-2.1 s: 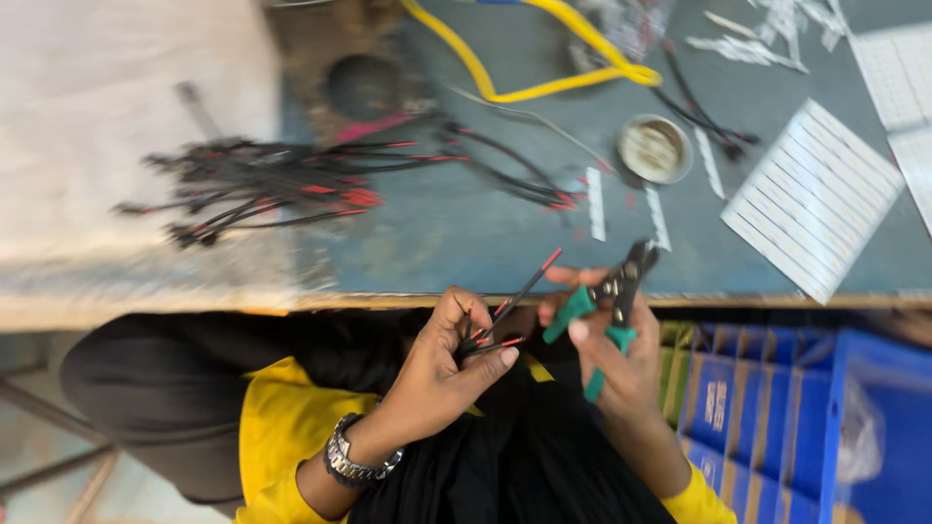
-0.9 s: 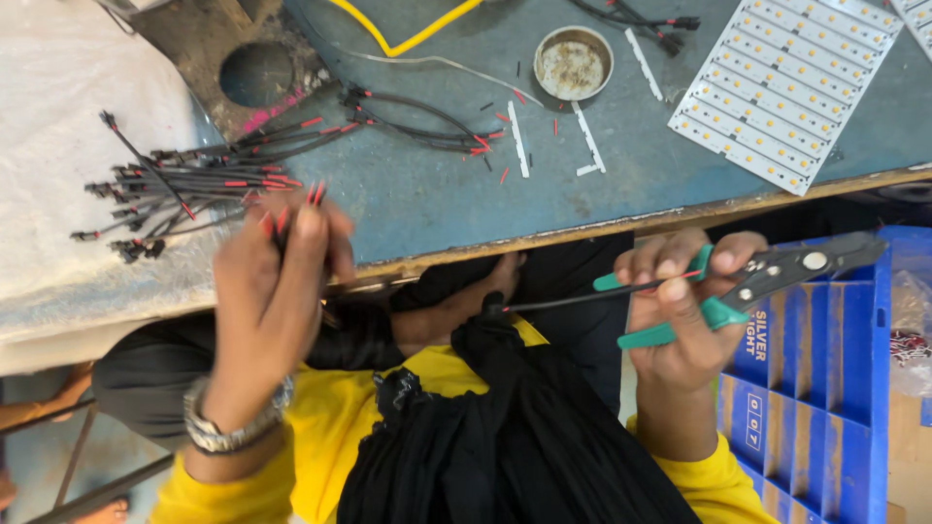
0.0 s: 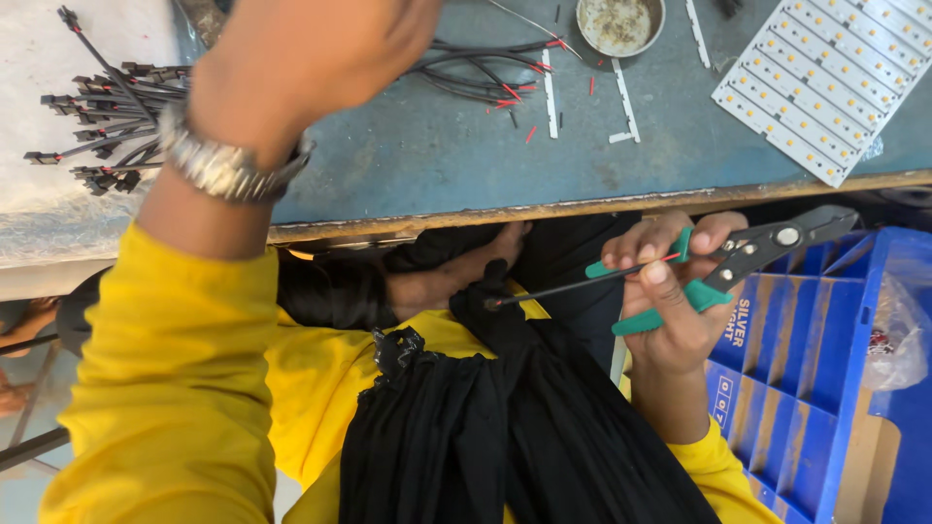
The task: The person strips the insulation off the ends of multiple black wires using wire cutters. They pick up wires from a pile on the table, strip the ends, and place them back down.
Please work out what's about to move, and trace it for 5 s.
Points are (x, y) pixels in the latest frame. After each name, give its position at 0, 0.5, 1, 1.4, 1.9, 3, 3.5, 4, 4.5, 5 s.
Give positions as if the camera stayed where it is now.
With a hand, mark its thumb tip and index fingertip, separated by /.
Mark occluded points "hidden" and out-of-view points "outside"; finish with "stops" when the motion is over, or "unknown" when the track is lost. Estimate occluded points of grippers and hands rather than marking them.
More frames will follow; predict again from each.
green-handled wire cutters: (728, 262) (585, 261) (562, 250) (560, 287) (545, 282) (498, 290) (498, 295) (532, 318) (604, 301) (503, 306)
small bunch of black wires: (418, 238) (465, 263) (441, 259) (429, 263) (406, 263) (409, 284) (407, 275) (423, 313) (398, 284) (407, 268)
black wire with red tip: (571, 287) (509, 268) (474, 260) (465, 258) (444, 254) (443, 265) (447, 265) (473, 298) (444, 266) (444, 253)
right hand: (644, 267)/(694, 251) (523, 270)/(557, 251) (514, 274)/(531, 239) (515, 309)/(524, 273) (514, 324)/(511, 270) (493, 320)/(476, 274) (498, 328)/(483, 291) (517, 363)/(515, 322) (593, 343)/(590, 283) (518, 369)/(478, 315)

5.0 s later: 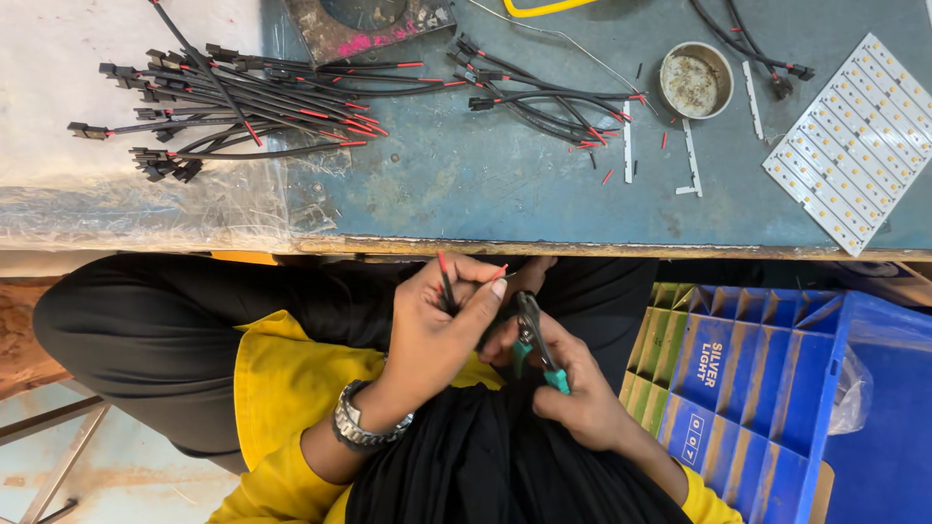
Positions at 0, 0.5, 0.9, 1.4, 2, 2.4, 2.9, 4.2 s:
green-handled wire cutters: (533, 338) (533, 335) (534, 343) (535, 339) (564, 359) (726, 312) (631, 319) (538, 353)
small bunch of black wires: (449, 293) (489, 349) (477, 351) (480, 351) (507, 396) (453, 316) (459, 321) (485, 356)
black wire with red tip: (488, 281) (505, 303) (502, 313) (503, 313) (538, 343) (498, 309) (495, 310) (502, 331)
left hand: (495, 289)/(499, 284) (490, 325)/(505, 291) (502, 315)/(505, 304) (506, 313)/(505, 303) (539, 358)/(523, 358) (503, 313)/(502, 317) (499, 311)/(498, 310) (509, 334)/(503, 324)
right hand: (544, 403)/(507, 344) (537, 391)/(506, 315) (535, 382)/(519, 337) (541, 376)/(529, 339) (575, 373)/(575, 337) (683, 365)/(709, 319) (614, 377)/(600, 316) (549, 399)/(509, 352)

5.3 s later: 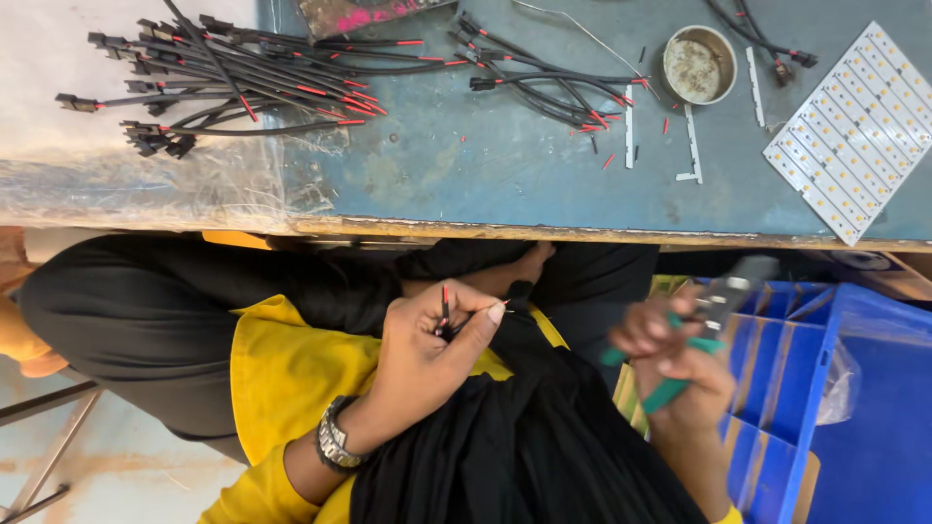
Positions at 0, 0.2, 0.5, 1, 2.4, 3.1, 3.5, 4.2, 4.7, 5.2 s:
green-handled wire cutters: (705, 320) (618, 310) (587, 321) (645, 321) (538, 323) (509, 316) (507, 316) (505, 322) (750, 327) (539, 335)
small bunch of black wires: (444, 320) (447, 309) (507, 285) (560, 268) (418, 287) (439, 300) (442, 300) (438, 303) (344, 306) (444, 292)
black wire with red tip: (488, 310) (489, 305) (520, 278) (571, 252) (443, 258) (462, 259) (469, 261) (469, 270) (389, 265) (480, 263)
left hand: (494, 314)/(491, 316) (494, 309)/(491, 313) (526, 294)/(524, 261) (577, 276)/(574, 273) (461, 281)/(463, 281) (477, 281)/(472, 276) (485, 284)/(482, 277) (482, 292)/(480, 285) (449, 293)/(444, 291) (489, 288)/(489, 281)
right hand: (676, 374)/(683, 325) (608, 353)/(591, 280) (594, 338)/(567, 301) (633, 359)/(616, 311) (515, 355)/(505, 306) (505, 364)/(469, 298) (507, 343)/(486, 305) (503, 347)/(495, 330) (692, 325)/(733, 278) (552, 387)/(513, 335)

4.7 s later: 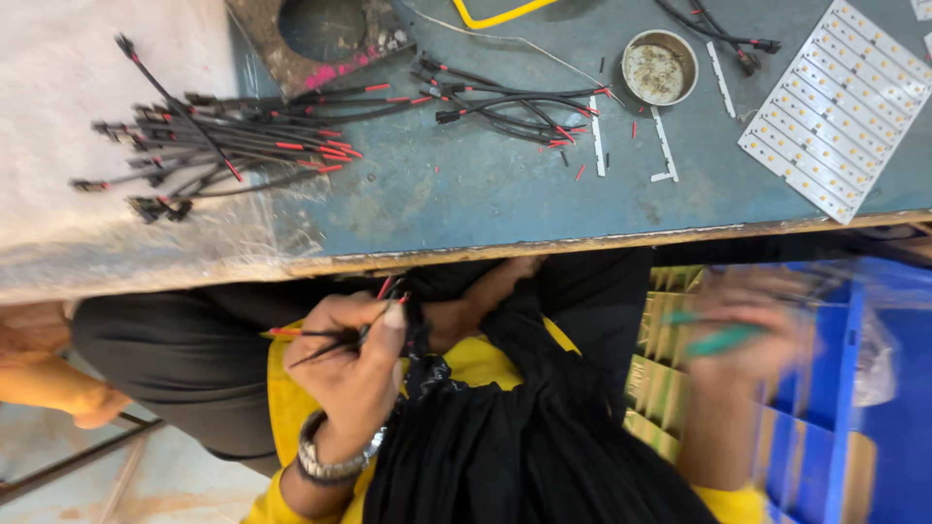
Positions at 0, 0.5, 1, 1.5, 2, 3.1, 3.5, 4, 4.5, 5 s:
green-handled wire cutters: (750, 317) (539, 345) (531, 341) (539, 344) (540, 342) (641, 312) (608, 325) (612, 350) (615, 350) (599, 362)
small bunch of black wires: (342, 338) (441, 313) (466, 333) (491, 352) (491, 356) (466, 314) (476, 298) (486, 296) (485, 303) (480, 300)
black wire with red tip: (382, 294) (472, 281) (479, 287) (487, 296) (487, 298) (494, 296) (486, 288) (492, 280) (496, 281) (489, 272)
left hand: (442, 314)/(436, 313) (483, 304)/(484, 297) (499, 308)/(496, 294) (498, 323)/(504, 299) (505, 319)/(505, 302) (510, 310)/(510, 316) (475, 299)/(487, 287) (511, 297)/(511, 294) (518, 295)/(514, 293) (507, 293)/(507, 293)
right hand: (691, 321)/(728, 269) (557, 396)/(514, 348) (546, 388)/(503, 340) (549, 382)/(510, 335) (548, 374)/(526, 344) (645, 355)/(633, 286) (629, 334)/(592, 293) (594, 381)/(569, 336) (582, 377)/(574, 337) (563, 382)/(559, 350)

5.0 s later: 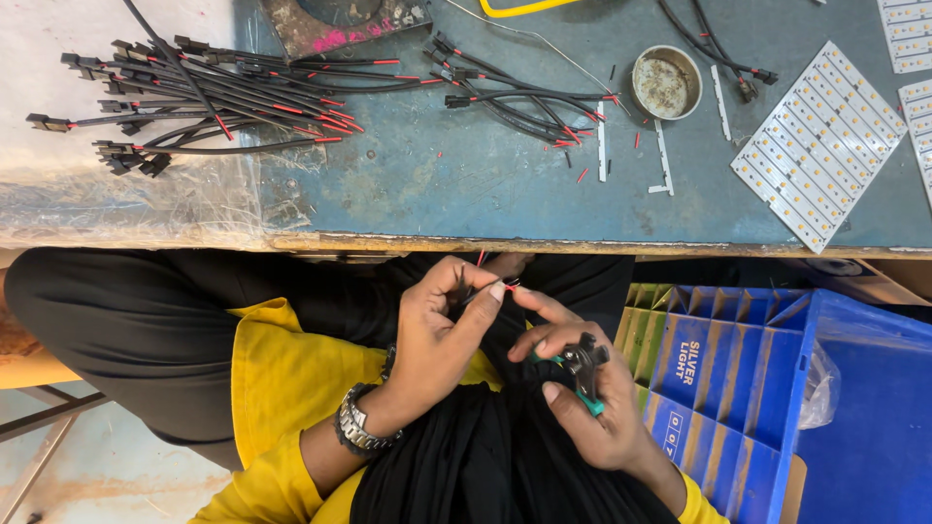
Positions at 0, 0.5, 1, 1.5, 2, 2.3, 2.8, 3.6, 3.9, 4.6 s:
green-handled wire cutters: (581, 367) (582, 348) (582, 340) (581, 337) (575, 326) (583, 323) (576, 307) (521, 316) (529, 330) (516, 320)
small bunch of black wires: (466, 295) (468, 287) (489, 304) (466, 276) (563, 112) (550, 93) (495, 150) (428, 288) (416, 287) (464, 303)
black wire with red tip: (478, 268) (474, 261) (499, 270) (493, 263) (579, 103) (562, 94) (532, 97) stops
left hand: (495, 290)/(494, 290) (493, 283)/(489, 281) (521, 316)/(516, 311) (495, 276)/(489, 271) (572, 130)/(564, 107) (560, 104)/(554, 86) (522, 142)/(519, 145) (454, 282)/(444, 292) (445, 281)/(440, 284) (491, 297)/(490, 292)
right hand: (544, 384)/(542, 351) (547, 382)/(545, 338) (554, 381)/(545, 328) (554, 391)/(546, 337) (556, 384)/(548, 326) (565, 378)/(559, 322) (559, 364)/(549, 310) (508, 370)/(488, 314) (500, 365)/(490, 319) (512, 377)/(487, 309)

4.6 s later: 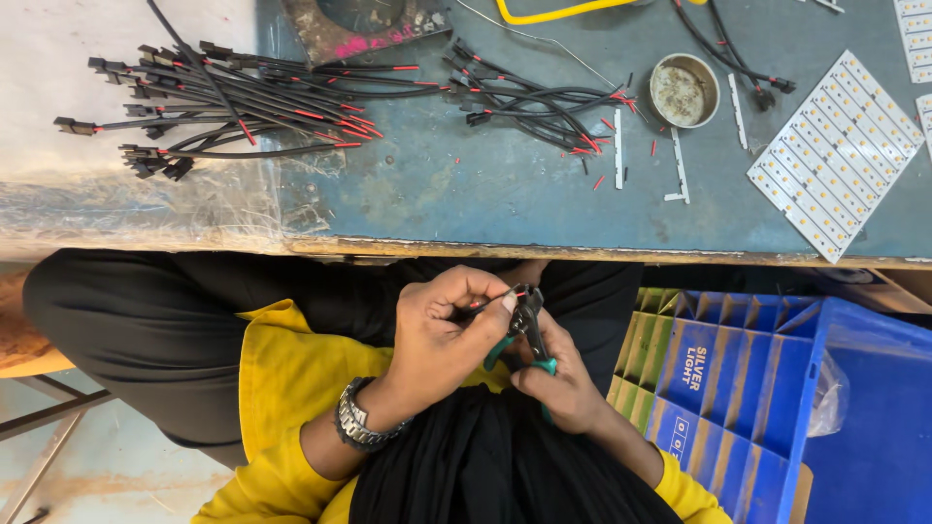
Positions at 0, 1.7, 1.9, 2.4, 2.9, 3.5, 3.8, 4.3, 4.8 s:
green-handled wire cutters: (527, 323) hidden (752, 376) (539, 360) (606, 311) (580, 309) (584, 319) (620, 369) (539, 349)
small bunch of black wires: (478, 307) hidden hidden (448, 293) (484, 300) (467, 305) (477, 317) (498, 314) (489, 319)
left hand: (505, 301)/(504, 296) (528, 215)/(530, 232) (527, 208)/(527, 235) (482, 279)/(482, 279) (512, 302)/(511, 304) (492, 307)/(491, 308) (505, 321)/(503, 323) (516, 317)/(518, 304) (504, 317)/(508, 296)

